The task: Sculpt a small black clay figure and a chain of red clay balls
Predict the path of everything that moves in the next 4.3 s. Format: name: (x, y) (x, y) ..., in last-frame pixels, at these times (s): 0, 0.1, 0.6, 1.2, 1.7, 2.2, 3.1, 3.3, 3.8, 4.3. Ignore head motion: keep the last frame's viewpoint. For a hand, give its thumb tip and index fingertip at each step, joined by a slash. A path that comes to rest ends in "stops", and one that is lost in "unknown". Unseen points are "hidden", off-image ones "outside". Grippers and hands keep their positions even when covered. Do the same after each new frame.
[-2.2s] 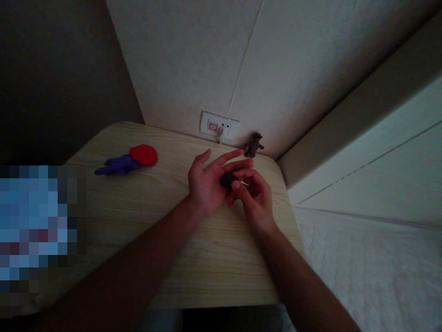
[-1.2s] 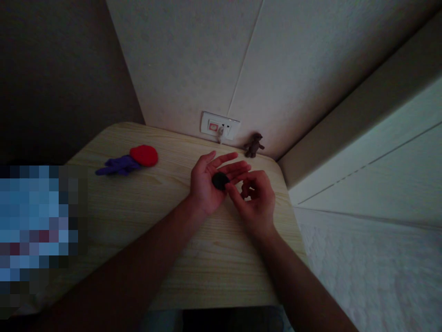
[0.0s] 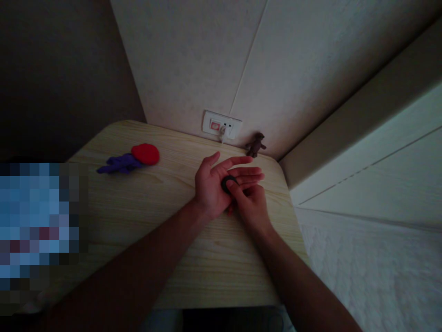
right hand: (227, 179)/(227, 200) (227, 180)/(227, 200) (226, 179)/(226, 192) (227, 179)/(226, 188) (226, 180)/(226, 188) (226, 179)/(226, 188) (225, 179)/(225, 187) (225, 180)/(224, 188) (224, 183)/(224, 190) (223, 182)/(225, 193)

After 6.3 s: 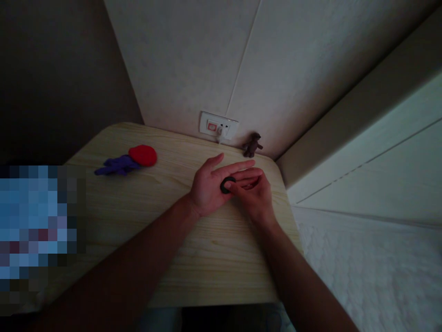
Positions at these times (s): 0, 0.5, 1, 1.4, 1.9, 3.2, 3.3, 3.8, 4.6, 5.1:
right hand: (225, 182)/(242, 174) (224, 184)/(242, 168) (222, 187)/(240, 170) (227, 187)/(229, 179) (226, 185)/(226, 179) (227, 181)/(228, 176) (227, 182)/(227, 178) (226, 187)/(230, 181) (232, 181)/(236, 182) (228, 185)/(231, 183)

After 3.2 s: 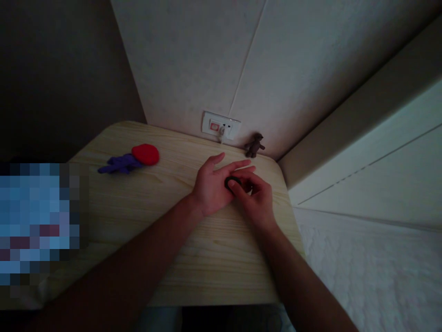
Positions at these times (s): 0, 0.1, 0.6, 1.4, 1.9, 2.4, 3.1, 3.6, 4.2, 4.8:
left hand: (223, 153)/(251, 161) (223, 153)/(250, 161) (229, 153)/(254, 164) (226, 152)/(251, 160) (231, 153)/(254, 164) (225, 150)/(248, 159) (231, 156)/(247, 164) (242, 164)/(254, 166) (238, 167)/(252, 157) (235, 163)/(252, 157)
right hand: (230, 181)/(231, 176) (229, 182)/(230, 178) (228, 187)/(232, 181) (234, 181)/(238, 182) (230, 186)/(233, 183) (237, 181)/(242, 178) (234, 183)/(237, 179) (231, 182)/(250, 173) (229, 176)/(226, 182) (232, 177)/(227, 176)

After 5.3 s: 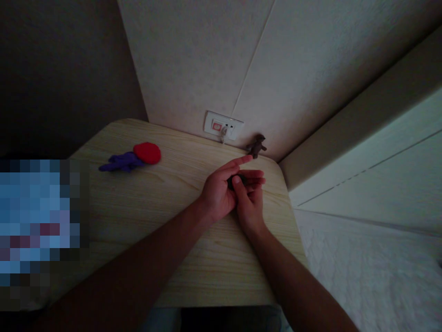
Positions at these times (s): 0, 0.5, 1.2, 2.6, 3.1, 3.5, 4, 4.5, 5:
black clay disc: (236, 182) (237, 182) (239, 183) (267, 168) (254, 169) (248, 172) (245, 171) (247, 169) (247, 166)
black clay piece with stem: hidden hidden hidden (236, 178) (237, 171) (234, 172) (233, 170) (235, 168) (237, 162)
left hand: (241, 169)/(252, 156) (235, 161)/(254, 155) (233, 156)/(254, 154) (231, 175)/(232, 161) (240, 178)/(244, 169) (239, 179)/(240, 168) (238, 175)/(240, 167) (239, 175)/(243, 164) (242, 170)/(236, 158)
right hand: (234, 178)/(230, 179) (234, 177)/(231, 181) (238, 177)/(233, 177) (264, 167)/(264, 169) (254, 176)/(256, 163) (252, 173)/(254, 163) (248, 173)/(246, 166) (246, 175)/(248, 164) (249, 172)/(247, 161)

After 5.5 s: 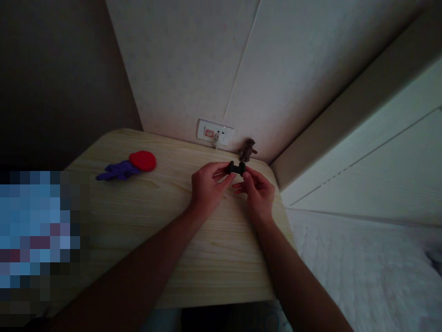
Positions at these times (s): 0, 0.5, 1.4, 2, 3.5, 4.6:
black clay disc: (242, 169) (238, 169) (233, 167) (231, 166) (241, 170) (239, 174)
black clay piece with stem: (231, 168) (228, 167) (224, 163) (223, 163) (234, 166) (233, 167)
left hand: (235, 175)/(232, 164) (233, 173)/(229, 165) (227, 169)/(225, 158) (226, 169)/(225, 158) (240, 178)/(237, 171) (237, 177)/(237, 173)
right hand: (244, 172)/(243, 167) (239, 174)/(235, 169) (230, 180)/(233, 166) (226, 183)/(230, 166) (242, 174)/(243, 162) (241, 174)/(237, 173)

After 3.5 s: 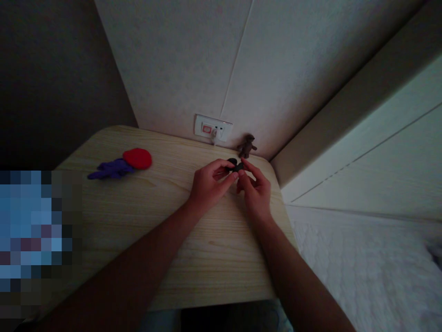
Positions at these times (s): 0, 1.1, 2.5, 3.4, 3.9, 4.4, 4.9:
black clay disc: (240, 167) (238, 171) (236, 166) (237, 165) (235, 164) (229, 161) (228, 162)
black clay piece with stem: (232, 163) (231, 164) (225, 163) (227, 166) (225, 165) (219, 159) (219, 159)
left hand: (239, 175)/(235, 168) (235, 174)/(235, 170) (231, 168)/(224, 158) (228, 170)/(229, 160) (227, 169)/(227, 158) (222, 164)/(220, 151) unknown
right hand: (240, 171)/(242, 159) (240, 171)/(235, 170) (233, 175)/(239, 164) (237, 171)/(239, 164) (236, 174)/(235, 164) (226, 181)/(229, 160) (226, 183)/(229, 160)

